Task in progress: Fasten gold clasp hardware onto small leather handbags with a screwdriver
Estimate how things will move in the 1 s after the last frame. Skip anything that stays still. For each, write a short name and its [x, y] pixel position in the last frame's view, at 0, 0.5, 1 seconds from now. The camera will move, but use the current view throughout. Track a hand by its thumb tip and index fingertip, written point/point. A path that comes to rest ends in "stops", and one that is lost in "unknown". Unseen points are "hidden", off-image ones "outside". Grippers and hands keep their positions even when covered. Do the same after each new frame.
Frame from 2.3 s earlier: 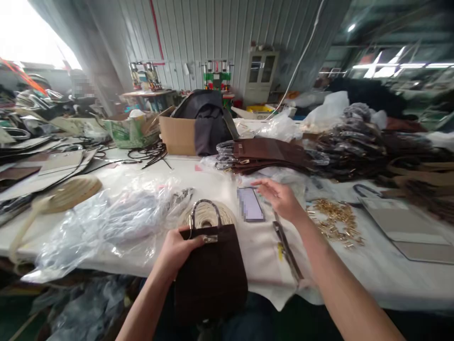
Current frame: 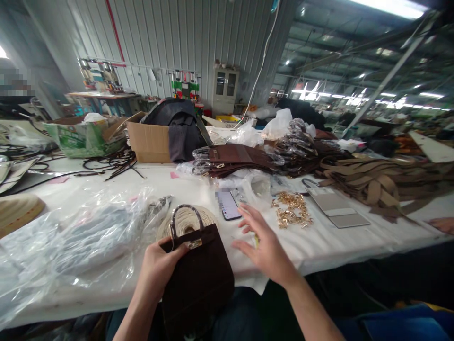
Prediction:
right hand: [239, 237]/[241, 207] [208, 235]/[207, 224] [208, 237]/[206, 224]

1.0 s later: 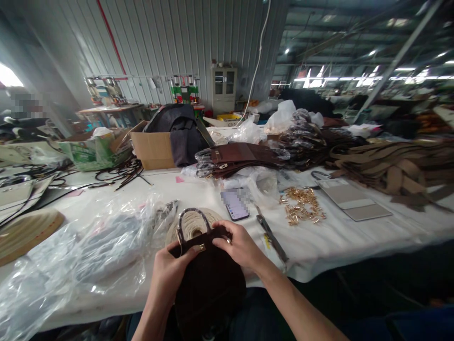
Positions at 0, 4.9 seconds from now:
brown leather handbag panel with handle: [209, 279] [198, 264]
left hand: [201, 245]/[195, 242] [207, 231]/[197, 236]
right hand: [214, 241]/[211, 227] [190, 275]/[188, 269]

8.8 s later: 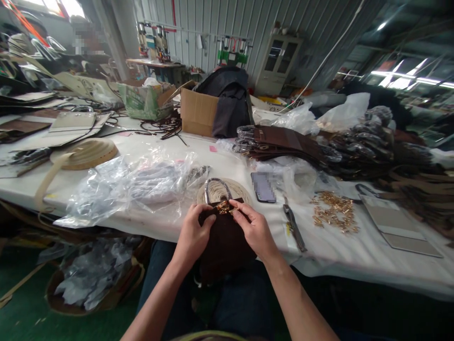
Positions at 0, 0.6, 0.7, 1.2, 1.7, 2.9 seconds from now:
brown leather handbag panel with handle: [224, 242] [222, 242] [221, 243] [217, 248] [222, 252] [227, 236]
small gold clasp fitting: [231, 211] [234, 210] [226, 214] [207, 211] hidden hidden
left hand: [214, 215]/[213, 209] [200, 208]/[198, 203] [201, 207]/[206, 216] [197, 208]/[204, 222] [201, 210]/[206, 221] [215, 208]/[206, 210]
right hand: [234, 210]/[228, 202] [235, 206]/[234, 203] [227, 210]/[226, 206] [207, 215]/[206, 210] [209, 216]/[203, 219] [288, 206]/[282, 197]

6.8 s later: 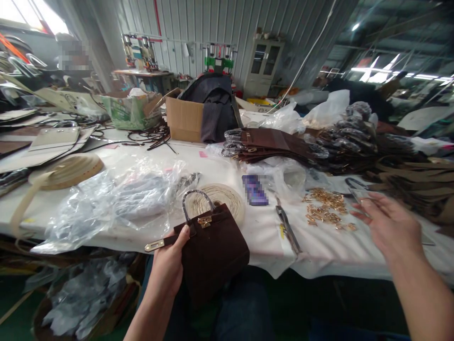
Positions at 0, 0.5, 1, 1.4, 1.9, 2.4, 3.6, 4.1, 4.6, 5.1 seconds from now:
brown leather handbag panel with handle: [212, 252] [211, 254] [209, 257] [207, 258] [208, 259] [210, 260] [219, 258] [222, 257] stops
small gold clasp fitting: hidden hidden [232, 236] [223, 241] [222, 249] [227, 235] [227, 222] [235, 215] [234, 216] [232, 218]
left hand: [192, 225]/[190, 220] [192, 227]/[189, 224] [189, 229]/[189, 225] [189, 229]/[188, 225] [191, 231]/[190, 227] [193, 231]/[192, 227] [200, 229]/[199, 226] [203, 229]/[200, 225] [201, 232]/[200, 229] [204, 234]/[203, 232]
right hand: [352, 199]/[361, 197] [240, 232]/[238, 218] [233, 228]/[232, 215] [220, 246]/[219, 221] [223, 252]/[210, 226] [228, 238]/[223, 206] [231, 222]/[228, 224] [237, 217]/[233, 214] [236, 219]/[230, 215] [234, 219]/[226, 223]

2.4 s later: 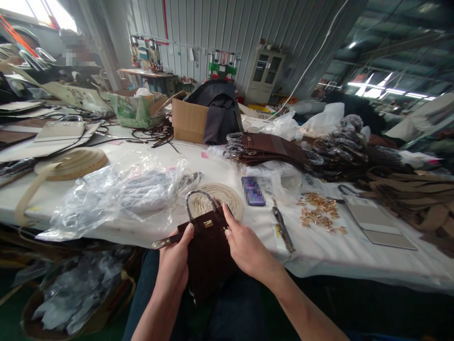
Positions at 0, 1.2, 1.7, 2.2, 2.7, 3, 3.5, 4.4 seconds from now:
brown leather handbag panel with handle: [210, 252] [219, 250] [221, 250] [221, 250] [223, 251] [221, 252] [219, 258] [210, 256]
small gold clasp fitting: [226, 230] [227, 218] [235, 212] [234, 213] [232, 215] [231, 216] [235, 224] [227, 224]
left hand: [196, 224]/[194, 222] [202, 222]/[200, 221] [205, 223]/[202, 220] [203, 225]/[201, 224] [206, 227]/[204, 227] [203, 225]/[202, 224] [203, 228]/[202, 224] [195, 237]/[194, 231]
right hand: [228, 233]/[223, 204] [230, 218]/[228, 220] [236, 214]/[232, 212] [235, 216]/[230, 212] [233, 216]/[226, 219] [234, 218]/[240, 203] [233, 227]/[230, 220] [225, 228]/[224, 217]

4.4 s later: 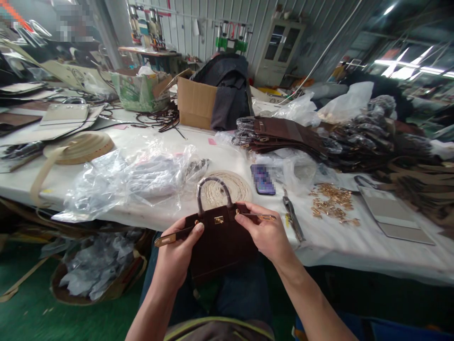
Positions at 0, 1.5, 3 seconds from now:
brown leather handbag panel with handle: [221, 242] [259, 245] [230, 215]
left hand: [206, 224]/[203, 217] [217, 230]/[195, 171] [212, 184]/[203, 189]
right hand: [235, 215]/[234, 204] [312, 227]/[300, 204] [241, 180]/[247, 189]

